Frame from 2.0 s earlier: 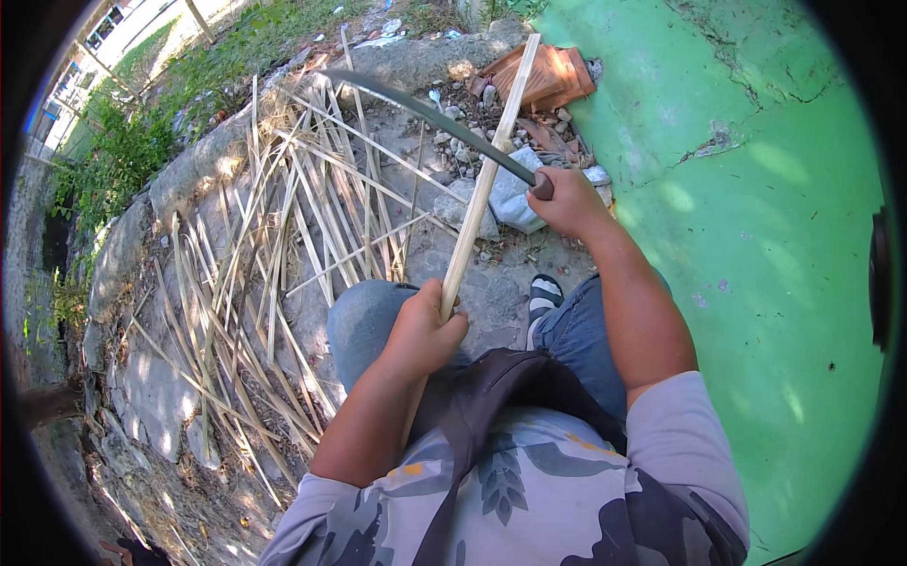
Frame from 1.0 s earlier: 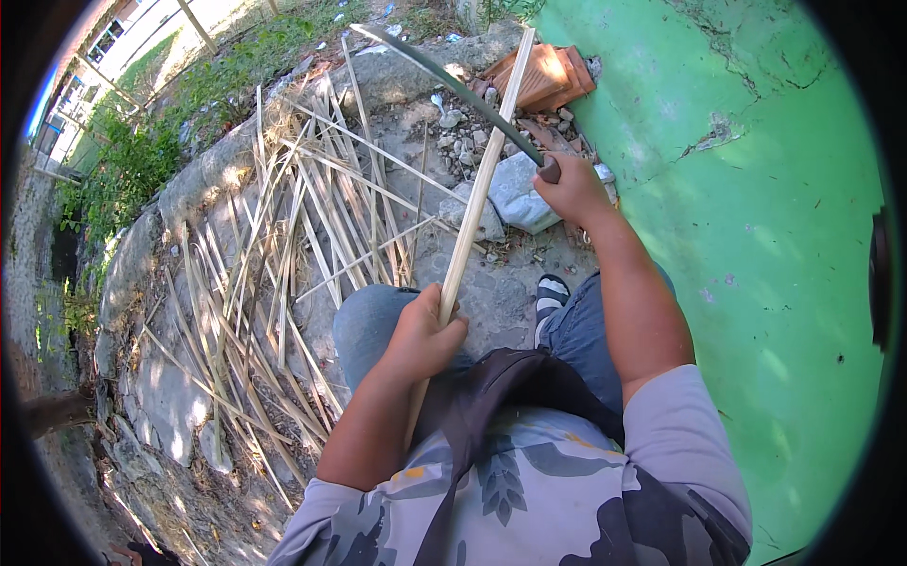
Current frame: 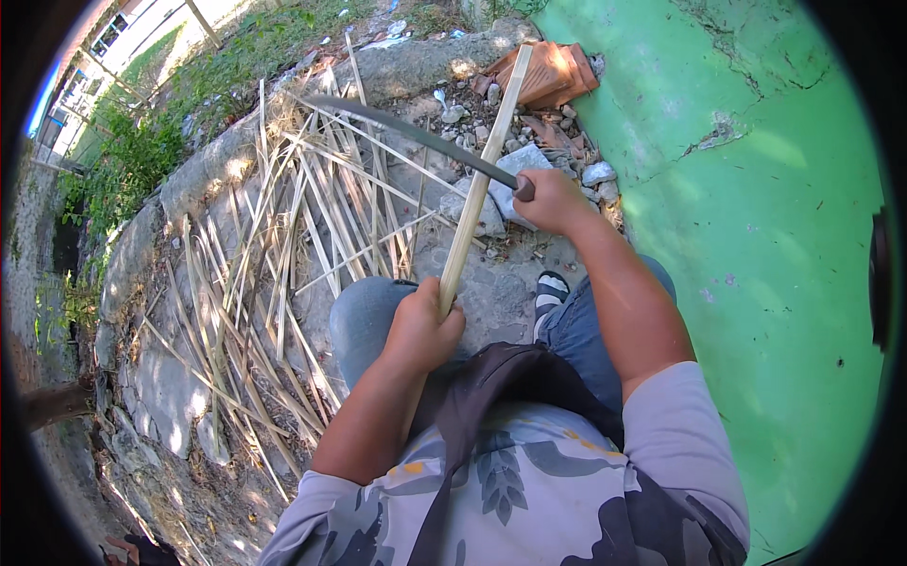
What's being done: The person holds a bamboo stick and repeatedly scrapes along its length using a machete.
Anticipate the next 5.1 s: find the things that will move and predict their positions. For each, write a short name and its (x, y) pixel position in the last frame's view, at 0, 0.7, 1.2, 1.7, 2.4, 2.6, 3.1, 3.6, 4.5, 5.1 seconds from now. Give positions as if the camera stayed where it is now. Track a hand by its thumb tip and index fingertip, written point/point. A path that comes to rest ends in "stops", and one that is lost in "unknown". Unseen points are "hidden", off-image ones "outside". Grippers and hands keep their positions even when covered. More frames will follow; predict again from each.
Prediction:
machete with brown handle: (432, 140) (410, 187) (428, 144) (434, 140) (400, 197) (391, 254) (388, 236) (393, 223) (404, 181) (388, 219)
right hand: (512, 210)/(517, 204) (499, 231)/(503, 223) (503, 219)/(508, 215) (503, 215)/(508, 212) (491, 238)/(496, 231) (485, 254)/(487, 245) (490, 242)/(497, 236) (490, 244)/(494, 237) (491, 233)/(496, 226) (488, 242)/(489, 235)

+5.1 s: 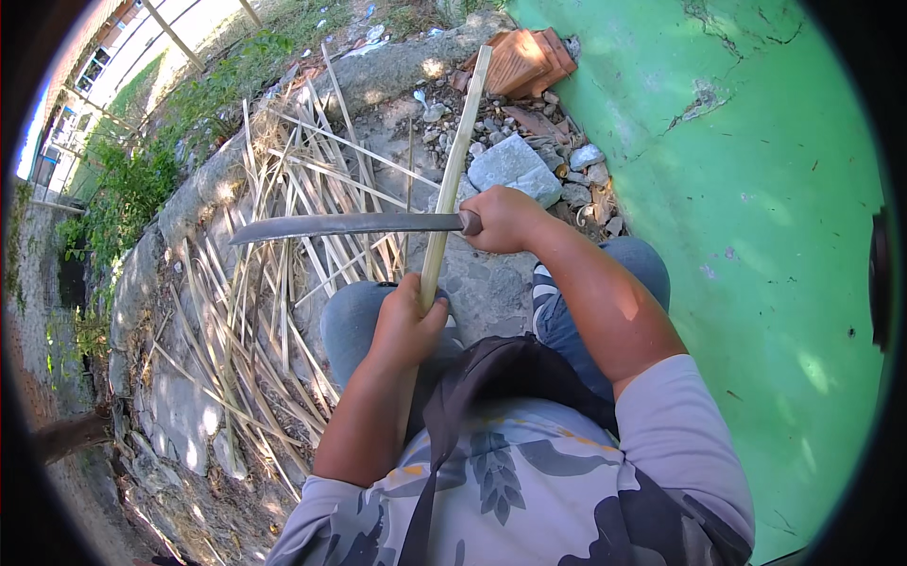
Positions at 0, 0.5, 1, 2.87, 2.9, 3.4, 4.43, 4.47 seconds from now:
long flat bamboo strip: (438, 235) (446, 234) (447, 232) (452, 224) (451, 222) (424, 207) (475, 180) (474, 185)
machete with brown handle: (373, 222) (407, 147) (402, 156) (428, 93) (418, 102) (418, 94) (439, 192) (435, 196)
left hand: (443, 302)/(426, 289) (450, 300)/(430, 294) (449, 303)/(431, 297) (447, 297)/(439, 296) (445, 296)/(440, 296) (405, 277)/(423, 279) (456, 271)/(452, 285) (459, 271)/(453, 284)
right hand: (474, 237)/(475, 230) (488, 214)/(488, 206) (485, 214)/(486, 209) (491, 171)/(502, 165) (488, 174)/(499, 166) (484, 167)/(491, 163) (548, 216)/(551, 202) (546, 218)/(549, 204)

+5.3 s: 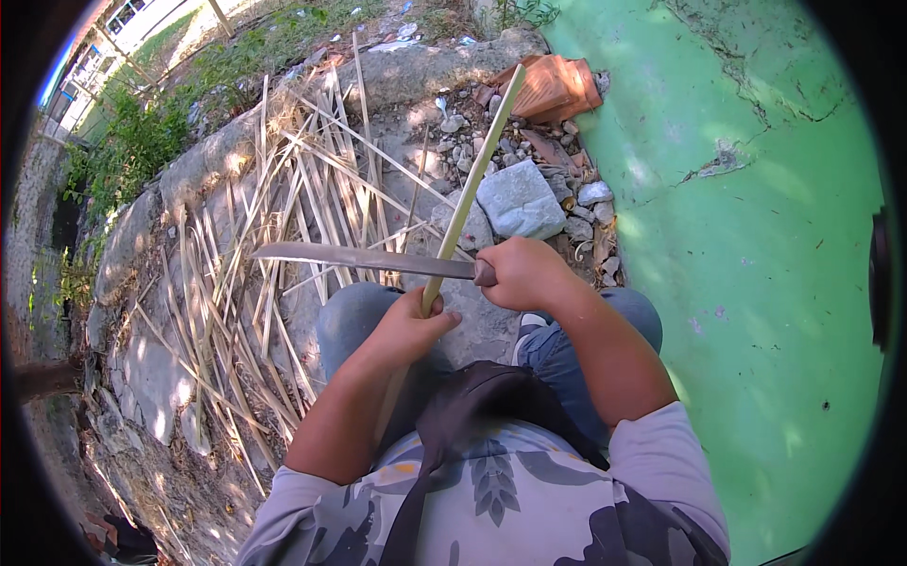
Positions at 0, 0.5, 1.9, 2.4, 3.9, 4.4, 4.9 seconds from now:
machete with brown handle: (385, 260) (391, 248) (425, 190) (423, 188) (438, 164) (423, 178) (432, 172)
right hand: (493, 282)/(494, 273) (494, 273)/(497, 265) (511, 256)/(502, 247) (505, 248)/(508, 243) (510, 242)/(508, 234) (506, 243)/(509, 236) (515, 235)/(517, 221)

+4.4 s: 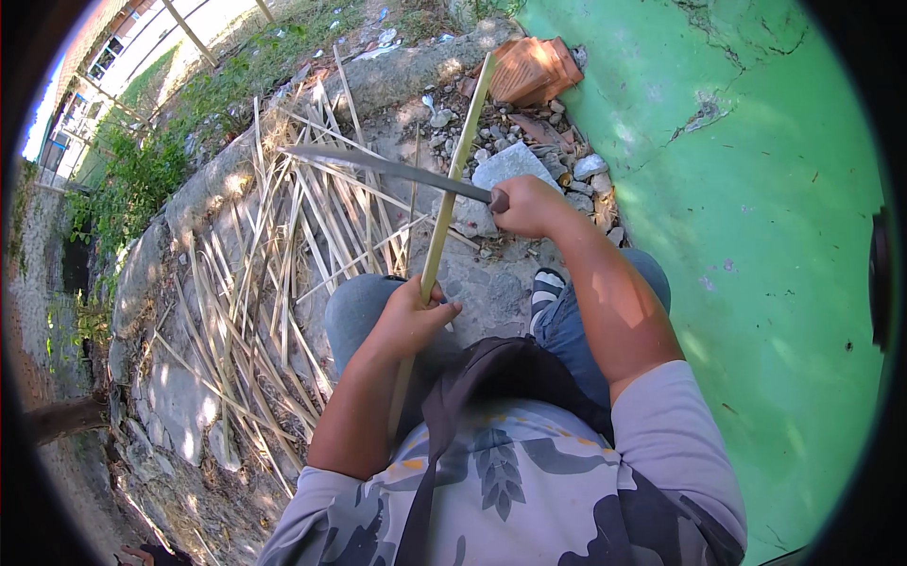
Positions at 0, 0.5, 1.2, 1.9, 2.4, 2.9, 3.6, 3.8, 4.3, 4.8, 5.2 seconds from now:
long flat bamboo strip: (439, 238) (434, 234) (493, 240) (463, 228) (459, 222) (455, 229) stops
machete with brown handle: (408, 171) (416, 165) (491, 217) (446, 242) (431, 225) (410, 236) (414, 200) (406, 221) (441, 172) (448, 160) (458, 136)
left hand: (460, 311)/(436, 303) (459, 301)/(434, 295) (484, 316)/(456, 311) (474, 300)/(445, 297) (469, 301)/(444, 290) (462, 306)/(442, 292) (461, 303)/(443, 292) (459, 306)/(440, 295) (461, 305)/(443, 293) (460, 309)/(443, 296) (460, 312)/(444, 296)
right hand: (497, 221)/(499, 215) (504, 213)/(504, 199) (572, 247)/(584, 229) (529, 266)/(555, 247) (531, 242)/(540, 233) (510, 240)/(515, 230) (512, 223)/(517, 213) (511, 225)/(515, 214) (535, 200)/(541, 193) (539, 187)/(548, 181) (545, 179)/(550, 169)

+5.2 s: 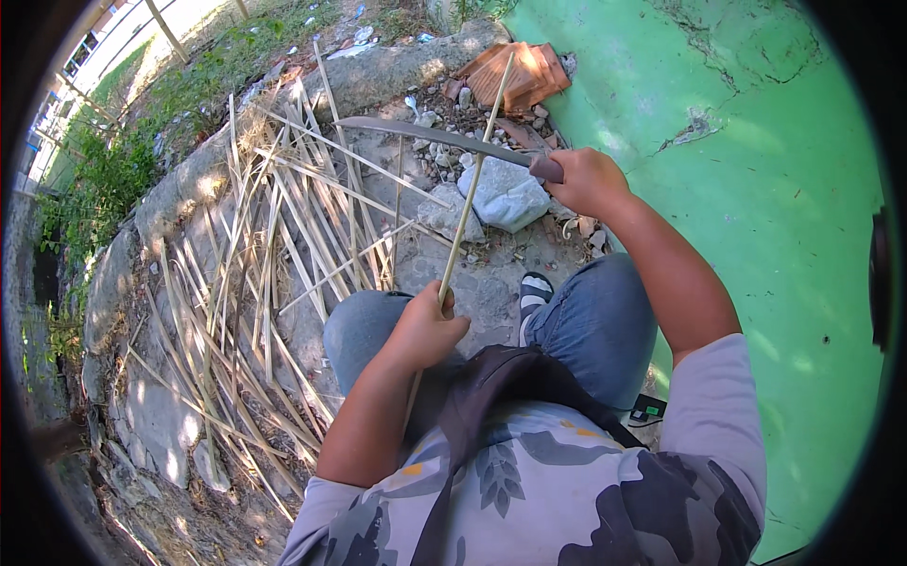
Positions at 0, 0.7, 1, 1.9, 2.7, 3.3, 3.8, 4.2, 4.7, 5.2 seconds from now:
machete with brown handle: (463, 141) (430, 224) (465, 125) (430, 181) (447, 145) (421, 197) (417, 179) (509, 57) (578, 82) (570, 73)
left hand: (468, 322)/(450, 306) (469, 328)/(450, 310) (472, 328)/(452, 311) (471, 323)/(449, 305) (474, 331)/(452, 312) (471, 334)/(451, 312) (469, 337)/(452, 313) (475, 342)/(458, 321) (451, 276)/(458, 295) (459, 282)/(465, 291)
right hand: (550, 188)/(555, 178) (538, 207)/(543, 200) (554, 175)/(558, 168) (532, 209)/(534, 201) (542, 172)/(546, 167) (533, 198)/(538, 191) (526, 213)/(525, 201) (551, 139)/(565, 137) (553, 155)/(563, 168) (574, 175)/(567, 179)

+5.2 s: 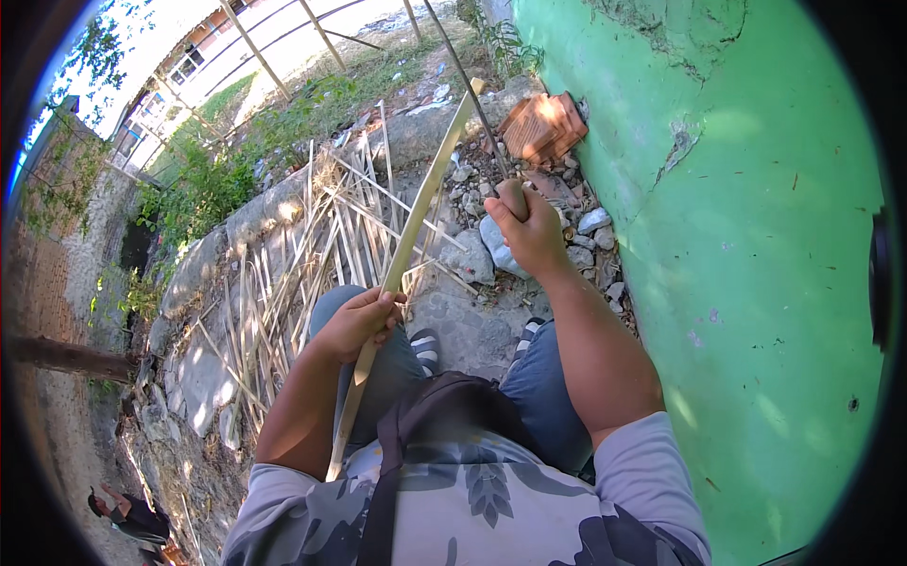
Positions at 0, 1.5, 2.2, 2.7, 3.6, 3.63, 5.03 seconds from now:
long flat bamboo strip: (400, 263) (417, 271) (383, 265) (381, 263) (382, 267) (384, 271) (390, 271)
machete with brown handle: (480, 113) (391, 223) (348, 300) (346, 290) (350, 275) (354, 260) (352, 274)
left hand: (390, 290)/(404, 302) (416, 337)/(407, 323) (383, 339)/(376, 324) (384, 340)/(374, 323) (384, 335)/(374, 319) (386, 335)/(376, 319) (390, 336)/(384, 319)
right hand: (490, 204)/(501, 210) (464, 258)/(474, 253) (423, 274)/(424, 260) stops

